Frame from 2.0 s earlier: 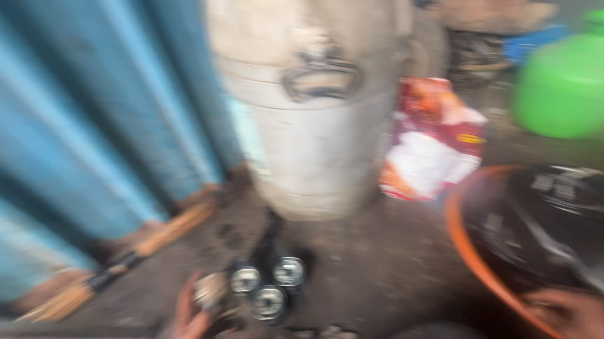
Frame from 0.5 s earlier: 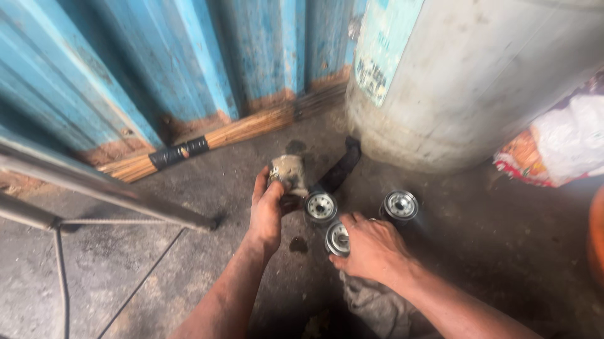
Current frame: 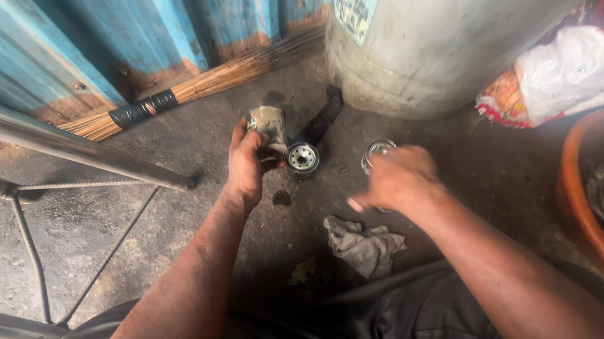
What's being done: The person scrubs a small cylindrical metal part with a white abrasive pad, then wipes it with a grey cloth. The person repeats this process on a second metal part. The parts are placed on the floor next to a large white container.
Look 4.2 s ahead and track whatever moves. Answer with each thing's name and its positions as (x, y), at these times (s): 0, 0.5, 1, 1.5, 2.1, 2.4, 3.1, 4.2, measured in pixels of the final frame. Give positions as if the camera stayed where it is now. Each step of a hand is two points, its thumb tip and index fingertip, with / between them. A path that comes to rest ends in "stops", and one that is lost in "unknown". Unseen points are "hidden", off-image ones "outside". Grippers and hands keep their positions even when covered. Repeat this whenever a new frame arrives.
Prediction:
grimy black oil filter with white lettering: (268, 129) (257, 161) (281, 201) (295, 211) (296, 208) (298, 209) (299, 215) (296, 219)
black oil filter with silver top: (303, 158) (326, 186) (349, 209) stops
black oil filter with silver top: (348, 223) (341, 232) (333, 244) stops
small flat whitish abrasive piece: hidden hidden (330, 223) (325, 200) (303, 224) (308, 217) stops
left hand: (261, 138)/(251, 115) (240, 162)/(248, 144) (268, 203)/(266, 187) (296, 209)/(287, 197) (290, 212)/(288, 186) (291, 216)/(291, 187) (300, 227)/(294, 194) (309, 242)/(300, 202)
right hand: (356, 210)/(384, 178) (314, 206)/(323, 171) (340, 220)/(333, 224) (332, 205)/(324, 205) (314, 233)/(312, 225) (318, 227)/(317, 223) (316, 220)/(318, 217) (313, 222)/(314, 219)

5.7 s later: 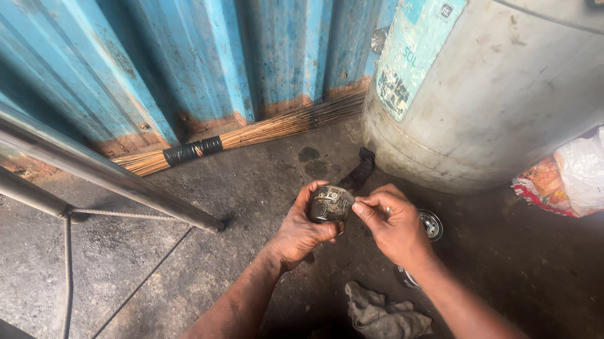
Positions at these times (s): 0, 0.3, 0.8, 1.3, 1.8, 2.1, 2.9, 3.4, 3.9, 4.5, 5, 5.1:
small flat whitish abrasive piece: (348, 201) (344, 205) (336, 212) (329, 215) (340, 206) (346, 200) (336, 209) (349, 202) (349, 194) (346, 200) (343, 206) (347, 201)
left hand: (340, 232)/(330, 182) (339, 228)/(331, 183) (334, 220)/(328, 179) (311, 196)/(327, 180) (311, 198)/(321, 177) (317, 208)/(327, 184) (321, 212)/(329, 180) (341, 223)/(335, 184) (347, 237)/(340, 190) (351, 241)/(343, 186) (352, 237)/(329, 179) (354, 240)/(330, 182)
right hand: (351, 215)/(358, 219) (351, 214)/(355, 217) (349, 218)/(352, 217) (343, 223)/(344, 218) (342, 224)/(341, 220) (349, 215)/(353, 218) (348, 214)/(349, 211) (351, 215)/(352, 213) (353, 210)/(357, 214) (340, 224)/(344, 222) (348, 218)/(352, 218) (351, 209)/(356, 211)

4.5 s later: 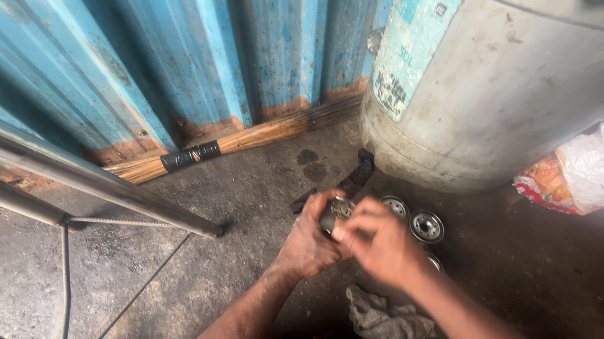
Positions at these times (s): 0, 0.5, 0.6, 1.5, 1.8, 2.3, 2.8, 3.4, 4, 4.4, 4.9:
grimy black oil filter with white lettering: (336, 215) (334, 212) (334, 213) (331, 206) (334, 206) (331, 203) stops
small flat whitish abrasive piece: (343, 206) (341, 211) (344, 206) (358, 196) (335, 210) (348, 195) (354, 192) (349, 197) (337, 209) (347, 200) (352, 195)
left hand: (349, 247)/(340, 191) (350, 243)/(326, 184) (353, 246)/(327, 187) (342, 223)/(325, 184) (344, 222)/(332, 180) (346, 223)/(330, 180) (347, 227)/(333, 180) (330, 213)/(321, 179) (327, 208)/(324, 180) (320, 203)/(325, 183) (308, 203)/(327, 188)
right hand: (338, 230)/(342, 228) (346, 223)/(350, 223) (349, 214)/(353, 216) (362, 199)/(365, 205) (352, 210)/(346, 196) (359, 208)/(353, 196) (361, 201)/(355, 187) (356, 210)/(352, 197) (351, 211)/(349, 196) (354, 208)/(353, 197) (362, 200)/(360, 190)

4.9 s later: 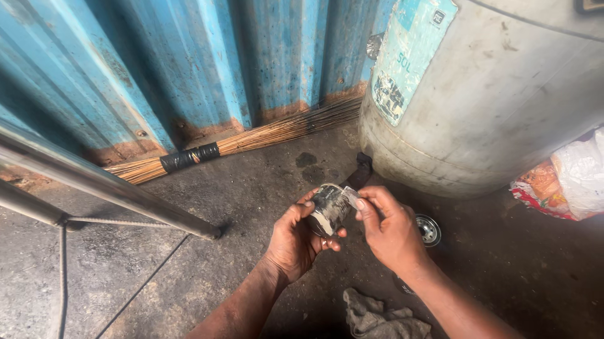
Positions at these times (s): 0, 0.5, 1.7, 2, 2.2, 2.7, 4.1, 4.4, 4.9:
small flat whitish abrasive piece: (352, 197) (342, 201) (349, 195) (335, 207) (338, 203) (330, 213) (353, 195) (337, 208) (335, 205)
left hand: (309, 205)/(327, 190) (312, 207)/(322, 192) (307, 207)/(317, 185) (307, 205)/(315, 183) (307, 206)/(315, 184) (309, 206)/(317, 184) (326, 217)/(324, 180) (324, 218)/(319, 177) (332, 222)/(324, 182)
right hand: (362, 202)/(361, 192) (349, 214)/(344, 196) (355, 207)/(350, 192) (352, 211)/(345, 195) (352, 213)/(346, 195) (345, 217)/(339, 201) (353, 208)/(352, 192) (350, 211)/(350, 196) (345, 210)/(345, 196)

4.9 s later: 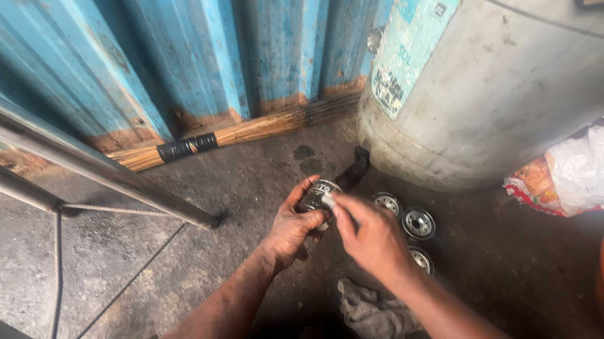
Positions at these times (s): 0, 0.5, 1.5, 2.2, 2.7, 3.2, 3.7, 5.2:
grimy black oil filter with white lettering: (320, 200) (318, 206) (326, 212) (324, 211) (322, 208) (323, 208) (324, 204) (313, 191)
small flat whitish abrasive piece: (329, 200) (331, 199) (338, 195) (343, 199) (339, 203) (327, 215) (336, 201) (370, 185)
left hand: (326, 217)/(318, 178) (325, 224)/(316, 185) (336, 247)/(324, 189) (337, 241)/(327, 191) (337, 236)/(324, 188) (341, 233)/(324, 183) (338, 232)/(327, 184) (301, 194)/(307, 173)
right hand: (340, 205)/(339, 191) (336, 210)/(334, 196) (340, 206)/(338, 195) (348, 212)/(345, 198) (347, 209)/(346, 197) (342, 215)/(339, 206) (348, 203)/(347, 189) (374, 195)/(372, 181)

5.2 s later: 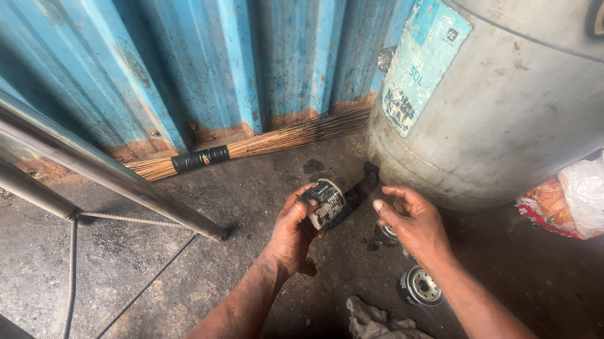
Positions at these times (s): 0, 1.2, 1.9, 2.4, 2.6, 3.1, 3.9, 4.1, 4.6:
grimy black oil filter with white lettering: (324, 202) (321, 205) (336, 218) stops
small flat whitish abrasive piece: (379, 198) (376, 226) (351, 215) (353, 207) (350, 210) (353, 208) (346, 218) (342, 224) (342, 223)
left hand: (312, 205)/(317, 184) (299, 185)/(315, 181) (319, 198)/(331, 197) stops
right hand: (384, 208)/(382, 194) (389, 226)/(372, 206) (364, 220)/(358, 204) (355, 221)/(349, 206) (356, 221)/(350, 206) (358, 222)/(352, 203) (359, 223)/(351, 207) stops

